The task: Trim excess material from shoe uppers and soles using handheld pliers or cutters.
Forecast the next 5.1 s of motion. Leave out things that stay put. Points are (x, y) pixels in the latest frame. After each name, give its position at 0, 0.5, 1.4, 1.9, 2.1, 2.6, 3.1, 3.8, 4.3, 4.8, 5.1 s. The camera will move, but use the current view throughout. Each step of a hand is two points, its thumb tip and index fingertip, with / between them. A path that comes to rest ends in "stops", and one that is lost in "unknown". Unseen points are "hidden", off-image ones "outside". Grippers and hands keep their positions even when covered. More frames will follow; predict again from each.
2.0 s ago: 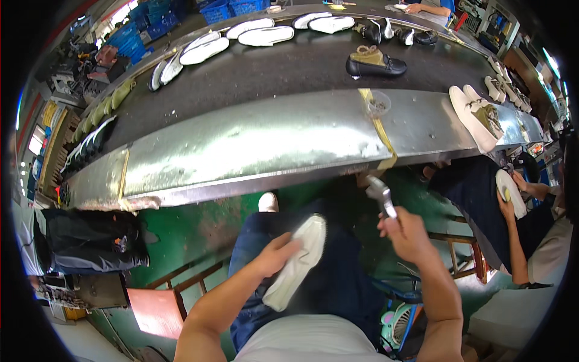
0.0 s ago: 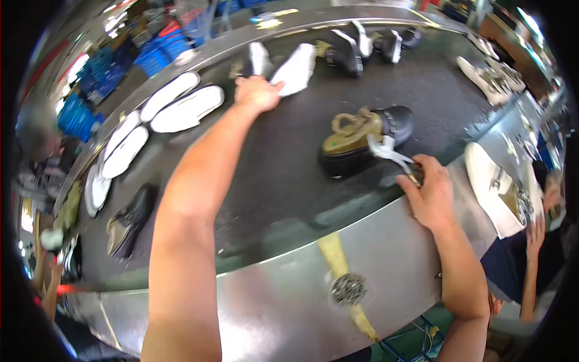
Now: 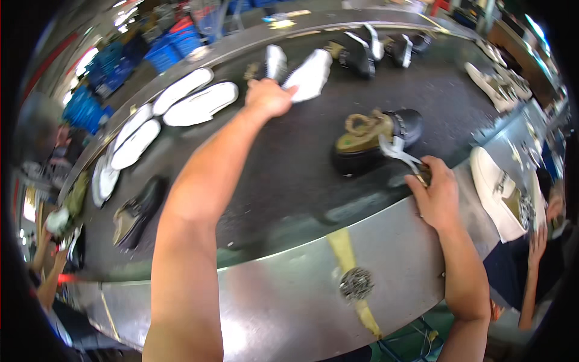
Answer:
metal lasting pliers: (404, 158) (419, 170) outside outside outside outside outside outside outside outside outside
black and olive shoe with white underside: (307, 76) outside outside outside outside outside outside outside outside outside outside
black shoe with white underside: (272, 65) (144, 309) (148, 335) stops
left hand: (296, 89)/(273, 89) (171, 352)/(155, 330) outside outside outside outside outside outside outside outside outside
right hand: (410, 179)/(424, 162) (421, 188)/(437, 168) outside outside outside outside outside outside outside outside outside

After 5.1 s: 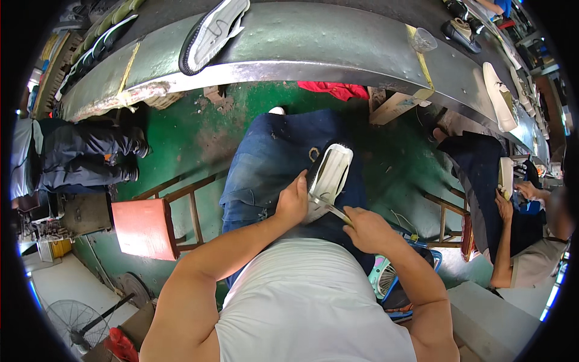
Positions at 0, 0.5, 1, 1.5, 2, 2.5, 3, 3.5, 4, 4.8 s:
metal lasting pliers: (332, 210) (351, 196) (353, 181) (372, 206) (358, 205) (347, 197) (351, 192) (357, 181) (332, 187) (334, 159)
black and olive shoe with white underside: (327, 181) (331, 185) (327, 184) (330, 164) (325, 179) (330, 184) (333, 184) (335, 185) (318, 183) (321, 186)
left hand: (302, 177)/(304, 173) (319, 198)/(328, 175) (311, 203)/(301, 174) (313, 183)/(309, 135) (318, 188)/(315, 157) (313, 177)/(315, 175) (319, 180)/(316, 182) (319, 161)/(320, 161) (313, 163)/(319, 161) (328, 167)/(321, 165)
right hand: (346, 229)/(347, 212) (357, 213)/(361, 209) (354, 198)/(363, 197) (360, 227)/(361, 212) (358, 226)/(356, 220) (352, 220)/(347, 211) (358, 218)/(356, 203) (365, 203)/(367, 205) (330, 203)/(336, 207) (343, 172)/(352, 181)

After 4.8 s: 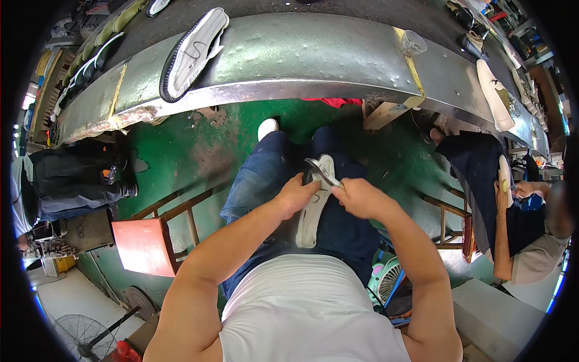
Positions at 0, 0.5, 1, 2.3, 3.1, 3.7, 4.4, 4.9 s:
metal lasting pliers: (325, 175) (340, 219) (319, 216) (326, 236) (324, 205) (347, 213) (325, 231) (325, 231)
black and olive shoe with white underside: (314, 201) (314, 200) (315, 203) (317, 203) (313, 200) (307, 163) (315, 107) (332, 103)
left hand: (320, 183)/(313, 179) (321, 185)/(317, 182) (320, 188)/(316, 184) (313, 217)/(298, 184) (310, 232)/(292, 192) (278, 183)/(304, 157) (278, 94)/(326, 95) (339, 54)/(350, 90)
right hand: (334, 188)/(344, 196) (350, 236)/(345, 222) (348, 229)/(347, 217) (333, 247)/(345, 248) (330, 225)/(341, 227) (347, 226)/(343, 235) (310, 170)/(350, 108) (302, 161)/(355, 95)

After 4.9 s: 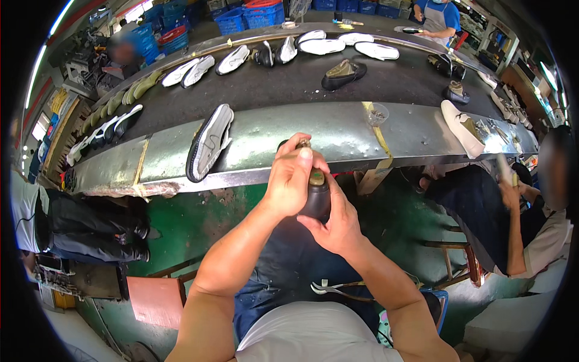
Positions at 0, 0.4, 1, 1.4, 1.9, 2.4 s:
metal lasting pliers: (339, 289) (339, 289) (339, 289) (339, 289) (339, 289) (328, 293)
black and olive shoe with white underside: (310, 181) (286, 161) (314, 69) (319, 75) stops
pair of black shoes with white undersides: (274, 52) (274, 52) (274, 52) (274, 52) (282, 54) (205, 100)
left hand: (308, 149)/(323, 170) (308, 191)/(271, 153) (318, 74)/(296, 65) (294, 65)/(280, 62) (278, 61)/(263, 67) (186, 110)/(178, 124)
right hand: (295, 224)/(325, 173) (287, 212)/(303, 175) (338, 276)/(346, 265) (335, 258)/(342, 250) (329, 259)/(337, 243) (333, 289)/(342, 280)

